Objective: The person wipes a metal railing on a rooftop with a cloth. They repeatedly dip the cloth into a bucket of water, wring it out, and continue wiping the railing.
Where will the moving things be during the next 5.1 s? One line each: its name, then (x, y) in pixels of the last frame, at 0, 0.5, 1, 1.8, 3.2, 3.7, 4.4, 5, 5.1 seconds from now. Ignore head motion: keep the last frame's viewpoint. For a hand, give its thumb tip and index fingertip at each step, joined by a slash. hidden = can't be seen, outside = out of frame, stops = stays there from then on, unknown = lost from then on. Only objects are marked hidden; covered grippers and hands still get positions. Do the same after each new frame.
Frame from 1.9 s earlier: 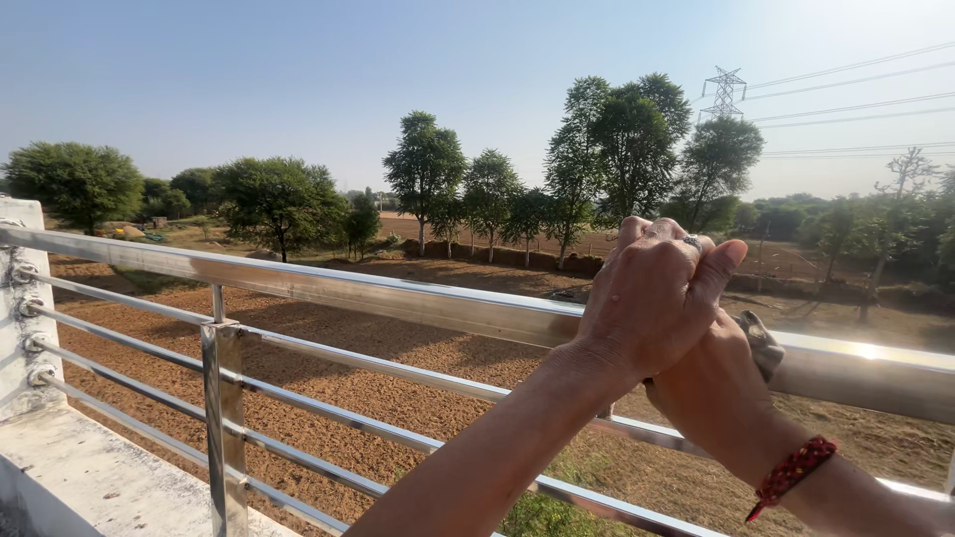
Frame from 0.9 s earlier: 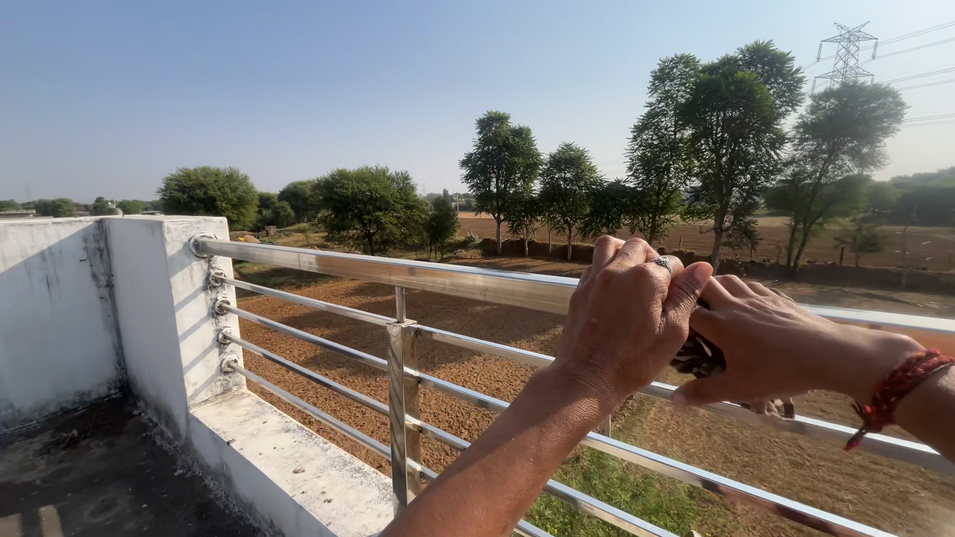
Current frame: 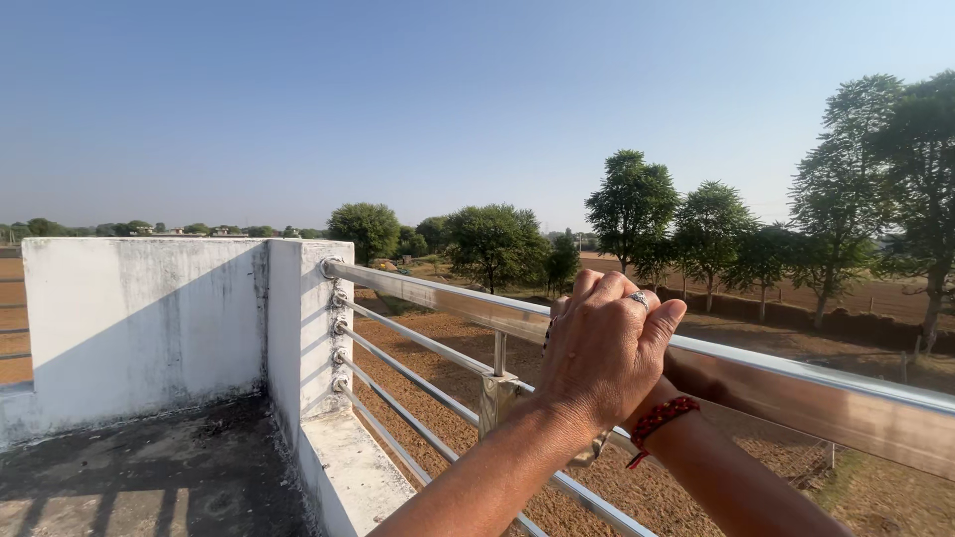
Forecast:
black-and-white checkered cloth: (591, 440) (562, 427) (543, 419) (653, 435) (618, 447) (581, 339) (581, 329) (682, 365) (750, 371)
left hand: (681, 305)/(653, 313) (568, 269)/(545, 274) (638, 262)/(611, 297) (708, 279)/(671, 330) (612, 341)/(580, 364) (769, 343)/(723, 293) (758, 337)/(738, 266) (754, 325)/(695, 242) (767, 323)/(696, 245)
right hand: (611, 309)/(575, 320) (448, 302)/(438, 303) (510, 328)/(518, 296) (651, 376)/(661, 345) (682, 398)/(656, 380) (661, 331)/(636, 286) (501, 408)/(518, 362) (751, 337)/(694, 324) (794, 339)/(732, 324)

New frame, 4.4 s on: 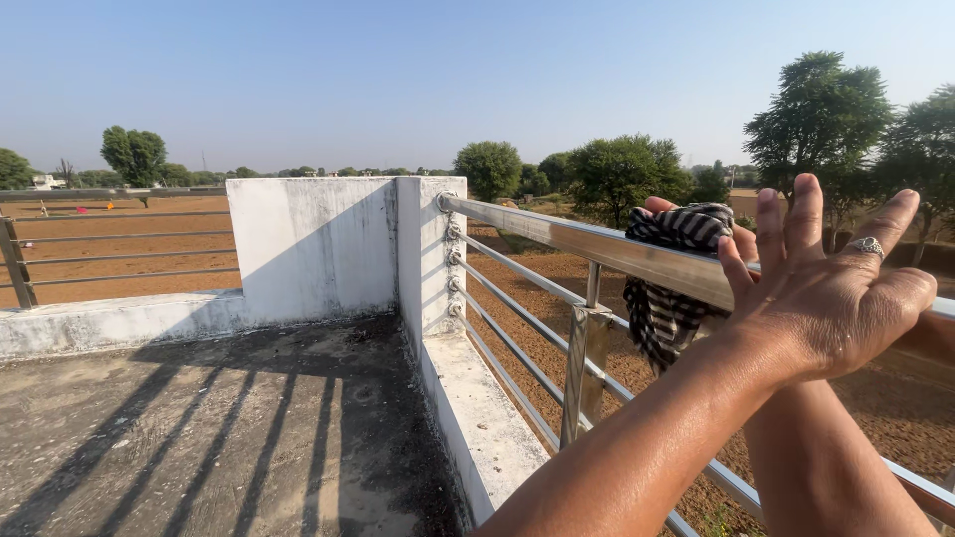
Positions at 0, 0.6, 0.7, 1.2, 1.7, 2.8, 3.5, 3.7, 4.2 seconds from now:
black-and-white checkered cloth: (671, 268) (794, 316) (890, 329) outside hidden outside (721, 383) (633, 375) (689, 393)
left hand: (914, 288)/(896, 194) (895, 267)/(825, 159) (913, 265)/(824, 162) outside unknown
right hand: (571, 341)/(597, 299) (901, 288)/(820, 268) outside/(875, 270) outside unknown

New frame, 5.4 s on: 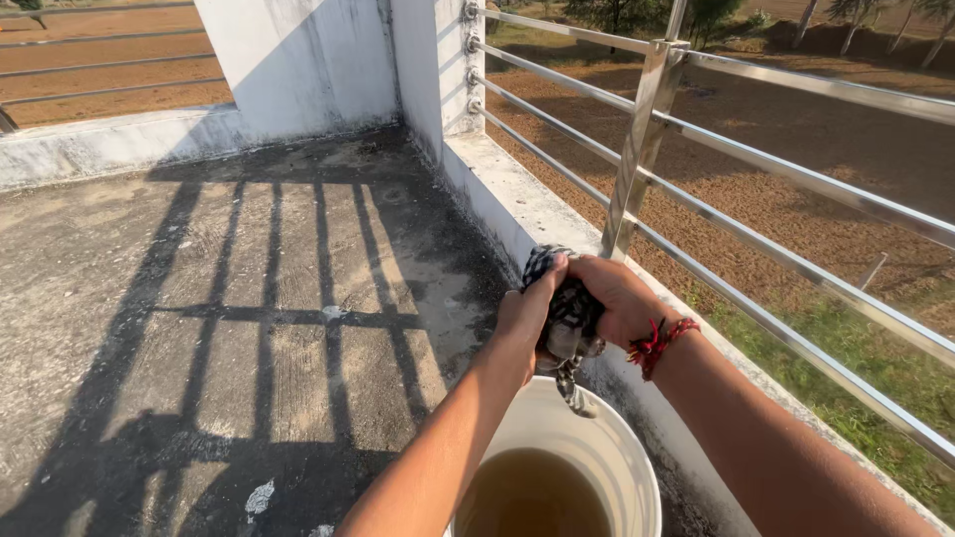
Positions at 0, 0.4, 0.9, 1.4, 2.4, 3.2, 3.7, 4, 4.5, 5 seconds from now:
black-and-white checkered cloth: (566, 313) (582, 438) (577, 448) (551, 365) (520, 325) (506, 324) (513, 400) (510, 397) (509, 308) (513, 376)
white plastic bucket: (555, 477) (555, 477) (565, 499) (524, 431) (520, 334) (526, 326) stops
left hand: (566, 257)/(567, 292) (572, 397)/(549, 401) (559, 401)/(545, 406) (517, 324)/(499, 333) (513, 303)/(488, 295) (499, 282)/(486, 275) (524, 392)/(541, 369) (516, 375)/(536, 360) (515, 275)/(521, 265) (500, 327)/(506, 328)
right hand: (563, 260)/(562, 268) (582, 402)/(578, 385) (594, 418)/(603, 405) (561, 340)/(556, 327) (567, 277)/(560, 258) (538, 305)/(535, 306) (547, 330)/(547, 334) (547, 329)/(547, 334) (518, 313)/(522, 310) (524, 362)/(528, 364)

